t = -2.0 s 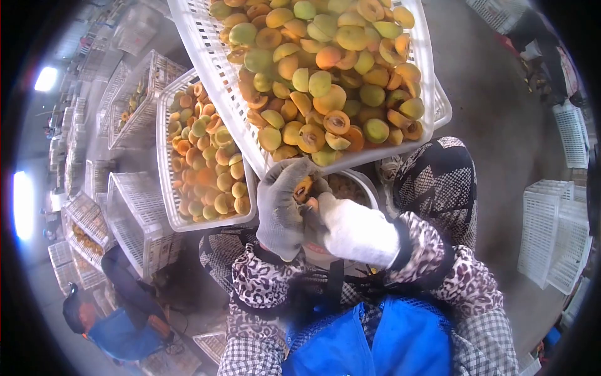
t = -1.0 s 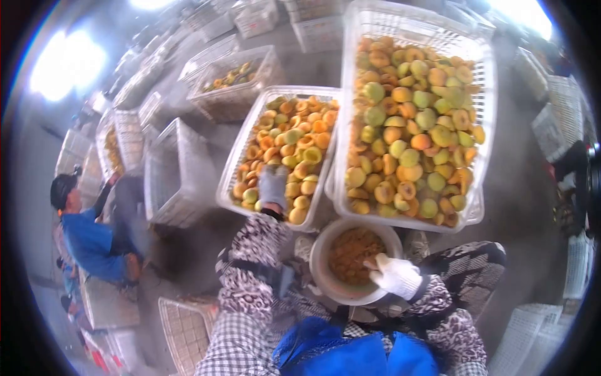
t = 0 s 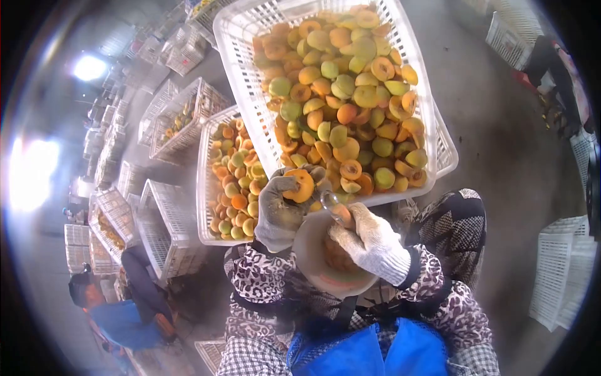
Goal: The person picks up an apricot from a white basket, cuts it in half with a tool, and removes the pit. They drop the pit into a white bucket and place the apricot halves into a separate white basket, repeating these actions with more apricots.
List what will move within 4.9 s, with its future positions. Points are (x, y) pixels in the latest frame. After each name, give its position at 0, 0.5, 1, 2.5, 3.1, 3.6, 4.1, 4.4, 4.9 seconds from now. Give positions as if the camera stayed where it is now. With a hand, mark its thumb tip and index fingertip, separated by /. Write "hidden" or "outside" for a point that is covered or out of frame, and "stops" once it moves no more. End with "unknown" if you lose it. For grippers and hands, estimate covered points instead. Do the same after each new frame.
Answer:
wooden-handled pitting tool: (338, 211) (321, 214) (319, 222) (331, 226) (331, 232) (332, 237) (335, 260) (350, 258) (365, 250)
apricot half: (298, 185) (302, 205) (306, 211) (317, 216) (324, 215) (321, 221) (242, 212) hidden hidden
apricot half: (346, 150) (346, 150) (346, 150) (346, 150) (346, 150) (346, 150) (346, 150) (346, 150) (335, 168)
left hand: (290, 174)/(304, 164) (285, 185)/(304, 183) (292, 186)/(309, 193) (318, 196)/(321, 194) (314, 189)/(328, 202) (322, 196)/(332, 207) (230, 195)/(240, 196) (205, 147)/(210, 145) (336, 141)/(344, 121)
right hand: (339, 232)/(346, 215) (325, 232)/(331, 216) (320, 243)/(327, 237) (335, 238)/(338, 234) (330, 249)/(333, 244) (330, 260)/(326, 260) (342, 270)/(349, 262) (355, 266)/(363, 255) (366, 261)/(373, 251)

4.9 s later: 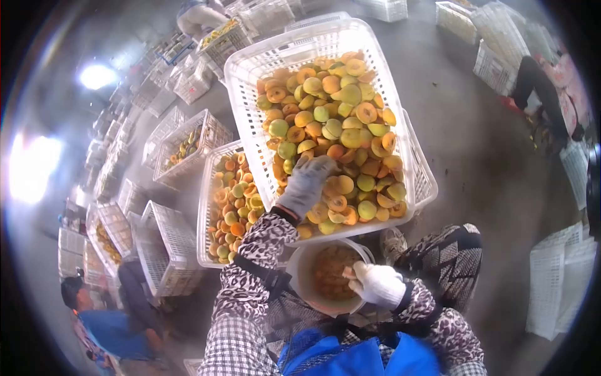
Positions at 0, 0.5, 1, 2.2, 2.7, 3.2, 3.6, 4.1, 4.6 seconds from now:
wooden-handled pitting tool: (348, 273) (326, 234) (308, 243) (311, 262) (354, 268) (350, 267) (344, 266) (304, 229) (302, 234)
apricot half: (323, 200) (310, 219) (294, 236) (303, 242) hidden hidden hidden hidden hidden
apricot half: hidden hidden hidden hidden hidden hidden (267, 195) (286, 218) (286, 220)
left hand: (324, 178)/(331, 160) (291, 208)/(316, 201) (273, 212)/(294, 220) (292, 220)/(307, 232) (228, 174)/(227, 174) (309, 193)/(314, 185) (265, 188)/(277, 179) (275, 205)/(292, 202) (270, 208)/(293, 205)
right hand: (350, 282)/(356, 273) (326, 251)/(334, 239) (316, 258)/(323, 246) (315, 280)/(309, 274) (363, 276)/(364, 273) (372, 269)/(378, 266) (348, 275)/(352, 267) (303, 244)/(313, 234) (302, 253)/(309, 238)

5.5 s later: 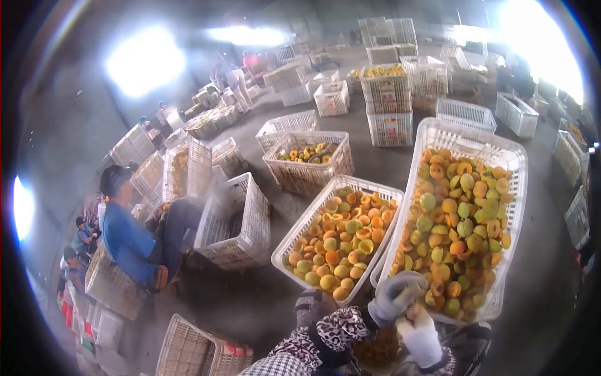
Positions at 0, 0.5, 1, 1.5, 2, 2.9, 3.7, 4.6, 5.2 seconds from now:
wooden-handled pitting tool: (410, 313) (400, 314) (407, 315) (388, 336) (398, 338) (415, 342) (421, 310) (410, 315) (416, 318)
apricot half: (406, 294) (403, 299) (408, 303) (370, 291) hidden hidden hidden hidden hidden
left hand: (419, 291)/(424, 278) (410, 272)/(415, 292) (418, 278)/(417, 297) (369, 267)/(374, 278) (373, 248)/(371, 237) (445, 277)/(437, 263) (419, 276)/(430, 284) (418, 280)/(425, 294) (421, 279)/(424, 293)
right hand: (400, 318)/(406, 312) (396, 327)/(394, 326) (400, 328)/(397, 333) (384, 348)/(383, 348) (391, 353)/(398, 348) (419, 353)/(426, 352) (415, 323)/(422, 319) (405, 326)/(409, 326) (409, 332)/(405, 337)

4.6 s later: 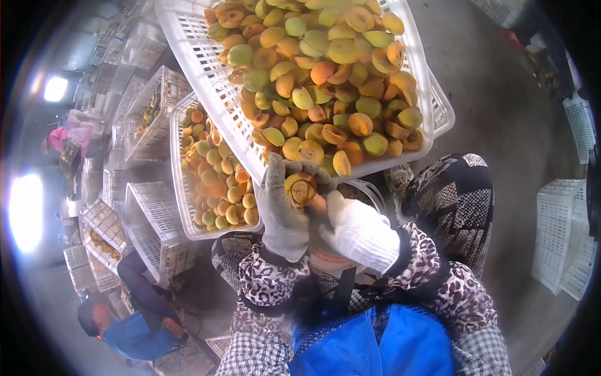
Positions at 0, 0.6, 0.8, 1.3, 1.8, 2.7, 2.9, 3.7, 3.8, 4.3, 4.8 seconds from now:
wooden-handled pitting tool: (316, 201) (312, 216) (306, 218) (344, 237) (347, 222) (304, 188) (301, 187) (303, 197) (303, 198) (304, 205) (308, 213)
apricot half: (273, 136) (273, 136) (273, 136) (273, 136) (270, 122) (282, 175) (279, 178) (283, 181) (284, 181) (286, 182) (305, 187)
left hand: (270, 163)/(306, 167) (266, 162)/(295, 173) (261, 168)/(288, 179) (217, 180)/(211, 177) (272, 133)/(271, 118) (266, 159)/(289, 147) (261, 162)/(285, 153) (285, 166)/(297, 164) (287, 162)/(297, 160) (254, 153)/(291, 166) (293, 149)/(315, 175)
right hand: (319, 222)/(330, 212) (313, 246)/(320, 248) (311, 249)/(316, 252) (353, 248)/(358, 237) (359, 237)/(367, 226) (307, 214)/(317, 196) (311, 207)/(318, 195) (322, 205)/(317, 183) (291, 225)/(285, 205) (305, 224)/(311, 212) (310, 242)/(319, 246)

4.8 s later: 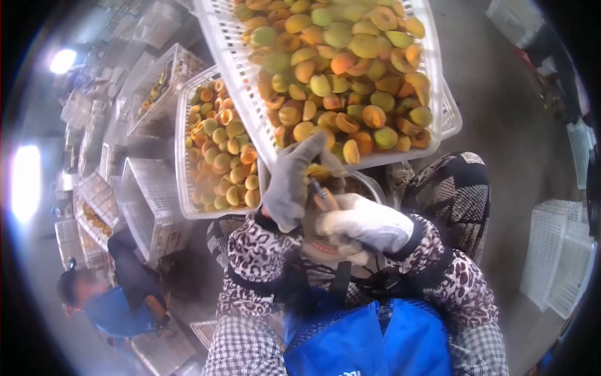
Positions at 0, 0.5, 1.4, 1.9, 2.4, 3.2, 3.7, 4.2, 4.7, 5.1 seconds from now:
wooden-handled pitting tool: (322, 196) (336, 226) (355, 182) (334, 172) (321, 180) (326, 191) (308, 204) (346, 215) (361, 184) (343, 175)
apricot half: (317, 172) (249, 175) hidden hidden hidden hidden hidden hidden hidden hidden
apricot half: (321, 141) (321, 141) (317, 144) (309, 158) (304, 168) (313, 172) (292, 185) hidden hidden hidden
apricot half: (351, 151) (351, 151) (351, 151) (351, 151) (351, 151) (351, 151) (351, 151) (351, 151) (336, 151) (329, 160)
left hand: (313, 132)/(332, 160) (243, 157)/(245, 158) (321, 135)/(319, 124) (276, 136)/(306, 136) (278, 144)/(303, 146) (308, 144)/(323, 157) (296, 179)/(293, 165) (268, 140)/(259, 134) (345, 142)/(347, 132) (324, 143)/(340, 144)
right hand: (322, 226)/(329, 231) (340, 235)/(348, 224) (356, 197)/(361, 181) (338, 193)/(343, 173) (323, 198)/(331, 193) (326, 213)/(323, 219) (312, 227)/(307, 220) (358, 220)/(364, 217) (364, 202)/(373, 193) (348, 197)/(358, 185)

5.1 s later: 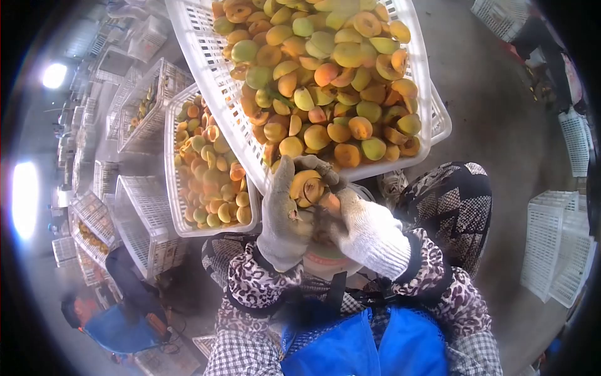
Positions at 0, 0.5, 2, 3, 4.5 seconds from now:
wooden-handled pitting tool: (326, 198) (310, 212) (310, 235) (307, 228) (336, 216)
apricot half: (306, 188) (291, 200) hidden hidden hidden
left hand: (299, 170)/(319, 169) (265, 179)/(304, 181) (193, 192)/(194, 193) (219, 114)/(203, 103) (213, 116)/(230, 96)
right hand: (332, 222)/(344, 209) (314, 238)/(313, 231) (317, 254)/(317, 243) (304, 235)/(310, 226) (340, 234)/(340, 215)

